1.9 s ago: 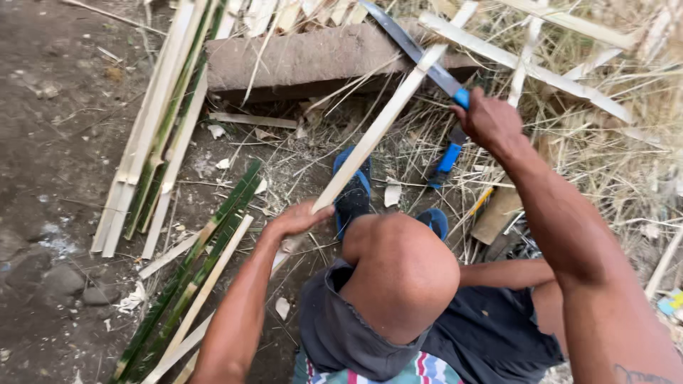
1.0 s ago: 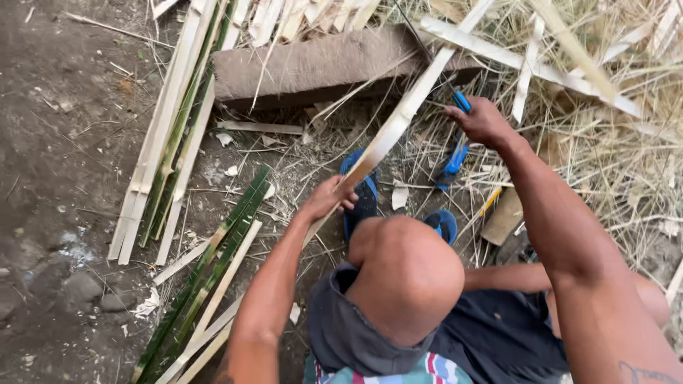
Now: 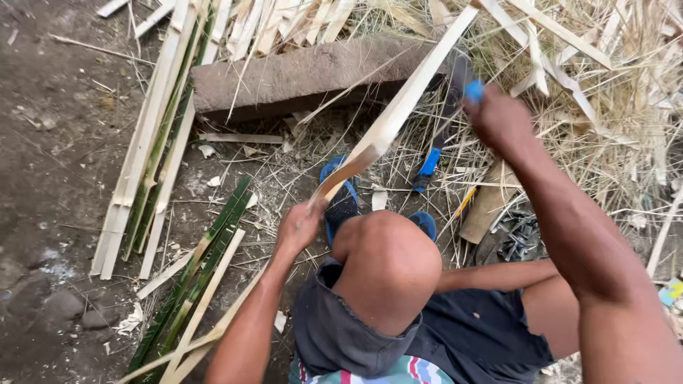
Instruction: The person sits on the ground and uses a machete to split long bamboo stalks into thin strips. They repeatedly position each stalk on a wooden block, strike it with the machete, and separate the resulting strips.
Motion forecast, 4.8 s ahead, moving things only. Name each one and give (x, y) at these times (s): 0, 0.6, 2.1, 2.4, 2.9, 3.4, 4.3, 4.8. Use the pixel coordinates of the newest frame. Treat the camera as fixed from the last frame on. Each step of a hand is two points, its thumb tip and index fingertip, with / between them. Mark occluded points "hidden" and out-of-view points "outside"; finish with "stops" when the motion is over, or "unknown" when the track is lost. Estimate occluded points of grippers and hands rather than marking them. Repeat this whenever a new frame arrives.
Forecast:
machete with blue-taped handle: (461, 73) (480, 79) (528, 85) (421, 84) (443, 103) (479, 94) (428, 101) (440, 103)
long bamboo strip with green skin: (336, 181) (289, 149) (266, 154) stops
pale inner bamboo sliver: hidden hidden (347, 126) (340, 151) (344, 115) (311, 139) (338, 108) (273, 87)
left hand: (324, 200)/(322, 211) (285, 162)/(279, 162) (351, 127)/(353, 126) (349, 143)/(348, 139) (383, 68)/(371, 35) (345, 119)/(342, 120) (397, 42)/(392, 20) (276, 103)/(260, 79)
right hand: (463, 106)/(481, 113) (484, 123)/(491, 128) (502, 145)/(503, 127) (428, 140)/(434, 141) (439, 153)/(436, 165) (453, 142)/(446, 146) (423, 156)/(421, 164) (429, 163)/(430, 172)

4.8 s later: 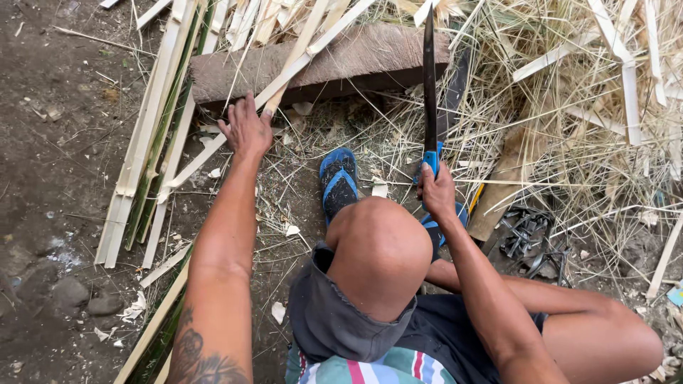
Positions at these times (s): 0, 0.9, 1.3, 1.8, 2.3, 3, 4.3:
machete with blue-taped handle: (430, 101) (415, 93) (413, 105) (536, 36) (518, 72) (470, 90) (314, 144)
long bamboo strip with green skin: (267, 112) (267, 112) (267, 112) (267, 112) (267, 112) (267, 112) (284, 215)
pale inner bamboo sliver: (261, 98) (262, 151) hidden hidden hidden hidden hidden
left hand: (266, 114)/(248, 91) (330, 136)/(330, 134) (426, 87)/(443, 44) (354, 128)/(349, 112) (410, 131)/(409, 117) (340, 143)/(335, 126) (306, 170)/(305, 168)
right hand: (423, 164)/(425, 173) (422, 155)/(429, 156) (416, 164)/(422, 153) (522, 62)/(536, 36) (508, 119)/(530, 86) (460, 121)/(468, 112) (359, 176)/(381, 167)

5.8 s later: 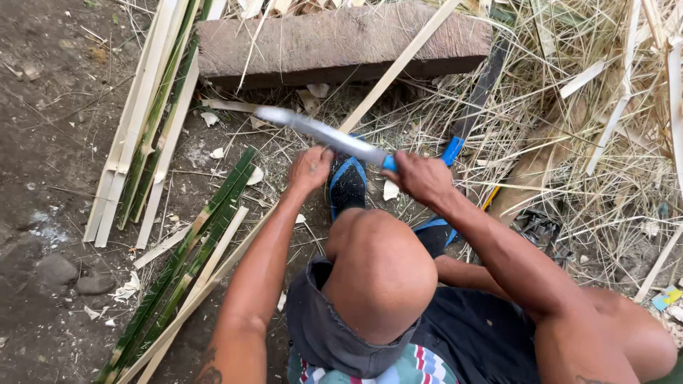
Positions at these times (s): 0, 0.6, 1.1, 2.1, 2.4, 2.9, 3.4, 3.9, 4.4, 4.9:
machete with blue-taped handle: (333, 138) (334, 147) (327, 148) (372, 85) (369, 95) (527, 58) (447, 30) (444, 99) (454, 106) (454, 106)
long bamboo strip with green skin: (293, 190) (306, 181) (298, 187) (290, 172) (293, 172) (295, 181) (286, 187) (264, 196) (233, 220) (213, 210)
left hand: (327, 152)/(324, 161) (324, 163)/(317, 159) (317, 166)/(314, 167) (305, 160)/(304, 164) (304, 160)/(305, 154) (312, 167)/(311, 160) (299, 171)/(297, 165) (311, 159)/(299, 137) (233, 227)/(243, 222) (202, 208)/(214, 187)
right hand: (402, 161)/(416, 156) (403, 167)/(413, 163) (399, 171)/(408, 160) (411, 137)/(431, 134) (410, 134)/(431, 127) (487, 106)/(498, 117) (454, 102)/(478, 107) (431, 159)/(447, 157) (364, 157)/(371, 143) (224, 371)/(220, 339)

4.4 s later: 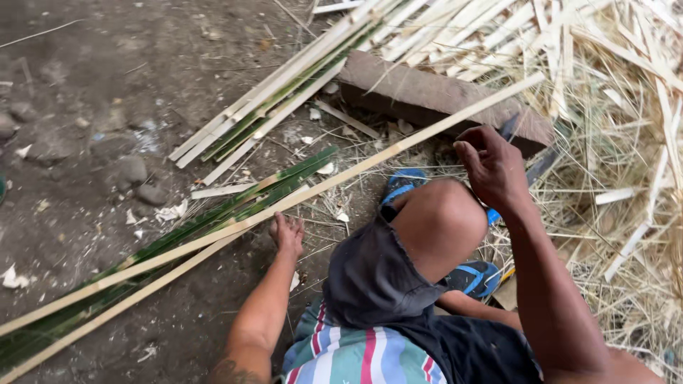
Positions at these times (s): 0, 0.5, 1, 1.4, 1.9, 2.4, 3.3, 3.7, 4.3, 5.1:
long bamboo strip with green skin: (283, 205) (290, 175) (278, 153) (307, 177) (394, 216) outside (682, 165) (645, 111) (630, 131) (470, 74)
left hand: (278, 212)/(285, 214) (277, 175)/(287, 168) (302, 142)/(315, 138) (380, 181)/(392, 174) (589, 302)/(576, 271) outside (656, 229)/(658, 207) (554, 296)/(562, 277) (532, 228)/(517, 234) (482, 85)/(469, 89)
right hand: (458, 146)/(462, 142) (346, 221)/(351, 198) (417, 186)/(429, 142) (535, 132)/(669, 87) outside outside outside/(666, 254) (660, 197)/(621, 202) (598, 187)/(564, 177) (532, 183)/(522, 183)

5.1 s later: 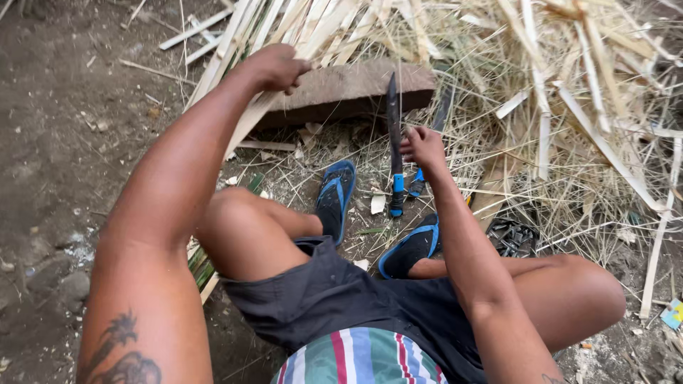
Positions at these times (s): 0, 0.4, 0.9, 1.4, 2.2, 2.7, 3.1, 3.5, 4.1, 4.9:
machete with blue-taped handle: (395, 144) (388, 110) (320, 81) (296, 116) (310, 109) (346, 66) (392, 53) (285, 140) (349, 84) (318, 105)
long bamboo strip with green skin: (293, 66) (317, 112) (318, 136) (317, 134) (321, 142) (316, 147) (302, 169) (310, 156) (312, 145) (316, 147)
left hand: (306, 71)/(302, 79) (299, 157)/(299, 163) (317, 152)/(322, 157) (297, 182)/(299, 189) (300, 186)/(298, 189) (298, 191)/(295, 192) (278, 218)/(271, 213) (294, 188)/(288, 186) (294, 183)/(295, 191) (300, 192)/(305, 201)
right hand: (407, 132)/(404, 135) (392, 173)/(406, 169) (373, 140)/(381, 129) (376, 143)/(389, 138) (380, 144)/(391, 141) (382, 119)/(398, 123) (414, 96)/(434, 102) (352, 179)/(366, 173) (391, 127)/(406, 128) (368, 154)/(382, 151)

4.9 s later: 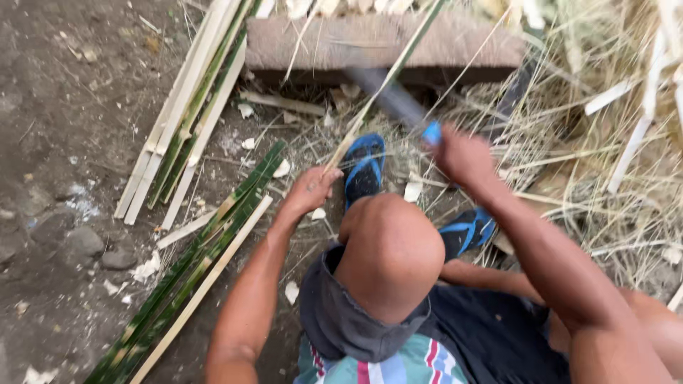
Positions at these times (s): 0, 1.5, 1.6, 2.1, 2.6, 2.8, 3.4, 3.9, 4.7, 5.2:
machete with blue-taped handle: (395, 98) (446, 49) (435, 59) (490, 31) (358, 125) (519, 30) (412, 62) (474, 50) (465, 49) (412, 78)
long bamboo strip with green skin: (361, 117) (358, 122) (346, 129) (319, 169) (326, 169) (313, 169) (325, 172) (316, 179) (316, 173) (321, 163)
left hand: (336, 173)/(338, 180) (376, 113)/(380, 107) (372, 117)/(373, 104) (324, 171)/(321, 162) (332, 160)/(324, 166) (318, 172)/(313, 174) (335, 168)/(332, 168) (322, 171)/(319, 160) (317, 173)/(317, 160) (334, 160)/(324, 139)
right hand: (427, 144)/(444, 142) (449, 97)/(471, 97) (439, 109)/(461, 104) (482, 82)/(502, 90) (426, 148)/(442, 144) (506, 77)/(526, 87) (429, 128)/(450, 130) (476, 93)/(496, 100) (463, 101)/(483, 109) (444, 127)/(467, 129)

